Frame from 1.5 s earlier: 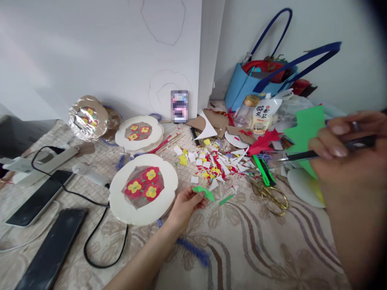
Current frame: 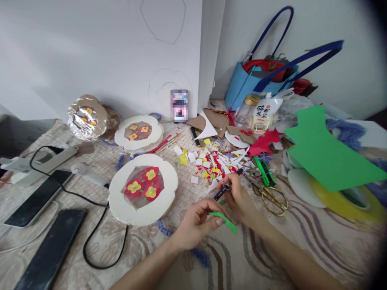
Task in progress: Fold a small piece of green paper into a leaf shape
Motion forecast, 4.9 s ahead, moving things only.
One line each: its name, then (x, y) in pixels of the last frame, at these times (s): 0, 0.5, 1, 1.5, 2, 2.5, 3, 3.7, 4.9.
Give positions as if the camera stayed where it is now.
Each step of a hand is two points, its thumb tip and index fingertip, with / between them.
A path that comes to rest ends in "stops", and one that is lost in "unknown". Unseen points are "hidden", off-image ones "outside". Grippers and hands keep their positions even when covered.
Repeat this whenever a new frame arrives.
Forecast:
small green paper piece: (224, 220) (220, 214) (219, 212) (213, 207) (208, 201) (206, 195) stops
black pen: (227, 186) (230, 185) (230, 188) (226, 184) (235, 182) (246, 187) (238, 207) stops
left hand: (225, 221)/(223, 221) (221, 214)/(217, 215) (219, 210)/(216, 211) (214, 208)/(210, 208) (207, 199)/(204, 201) (207, 194)/(204, 195) (208, 196)/(206, 197) stops
right hand: (227, 192)/(223, 184) (226, 191)/(226, 184) (222, 193)/(224, 188) (216, 201)/(220, 187) (218, 197)/(228, 187) (246, 186)/(230, 182) (215, 199)/(209, 193) stops

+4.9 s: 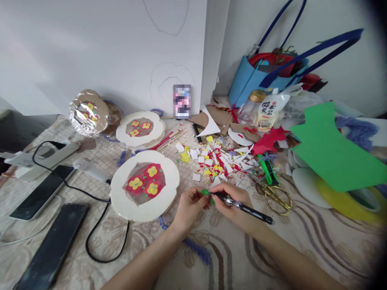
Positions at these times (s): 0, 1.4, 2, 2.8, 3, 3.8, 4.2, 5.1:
black pen: (241, 206) (238, 205) (237, 203) (237, 201) (236, 201) (238, 199) (261, 180) (276, 170)
right hand: (216, 196)/(213, 193) (221, 192)/(214, 195) (216, 193)/(218, 193) (215, 192)/(218, 190) (214, 193)/(217, 190) (216, 188)/(218, 187) (252, 166)/(249, 162) unknown

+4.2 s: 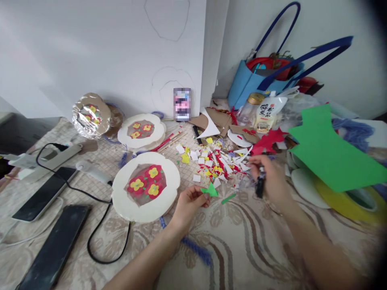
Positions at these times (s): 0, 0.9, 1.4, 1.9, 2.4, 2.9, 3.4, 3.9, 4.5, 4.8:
black pen: (261, 180) (274, 170) (284, 164) stops

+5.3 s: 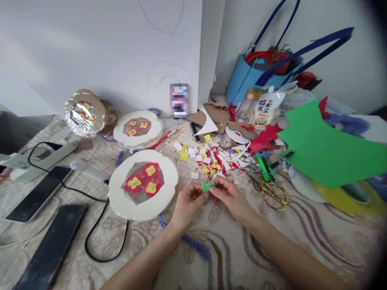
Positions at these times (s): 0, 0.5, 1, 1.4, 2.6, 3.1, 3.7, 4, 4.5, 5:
small green paper piece: (207, 186) (208, 185) (207, 185) (208, 185) (210, 190) (208, 188) (205, 186) (211, 183) (210, 176) (212, 177)
left hand: (211, 194)/(207, 192) (210, 193)/(207, 195) (209, 191)/(205, 192) (207, 189)/(205, 193) (211, 192)/(208, 197) (208, 190)/(204, 192) (207, 189)/(201, 190) (212, 187)/(206, 187) (211, 179)/(205, 181) (213, 182)/(210, 182)
right hand: (209, 188)/(212, 191) (209, 188)/(212, 193) (213, 183)/(212, 189) (211, 187)/(212, 187) (211, 189)/(214, 195) (218, 182)/(216, 189) (248, 186)/(243, 186) (244, 196)/(240, 195) (234, 187)/(230, 189) (214, 181)/(218, 185)

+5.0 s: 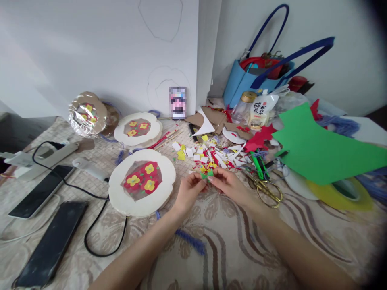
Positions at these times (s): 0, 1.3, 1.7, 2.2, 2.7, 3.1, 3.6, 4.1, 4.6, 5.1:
right hand: (209, 178)/(213, 182) (218, 171)/(219, 180) (230, 174)/(231, 177) (228, 179)/(224, 176) (222, 173)/(220, 175) (208, 173)/(210, 180) (207, 176)/(211, 182) (206, 178)/(209, 183) stops

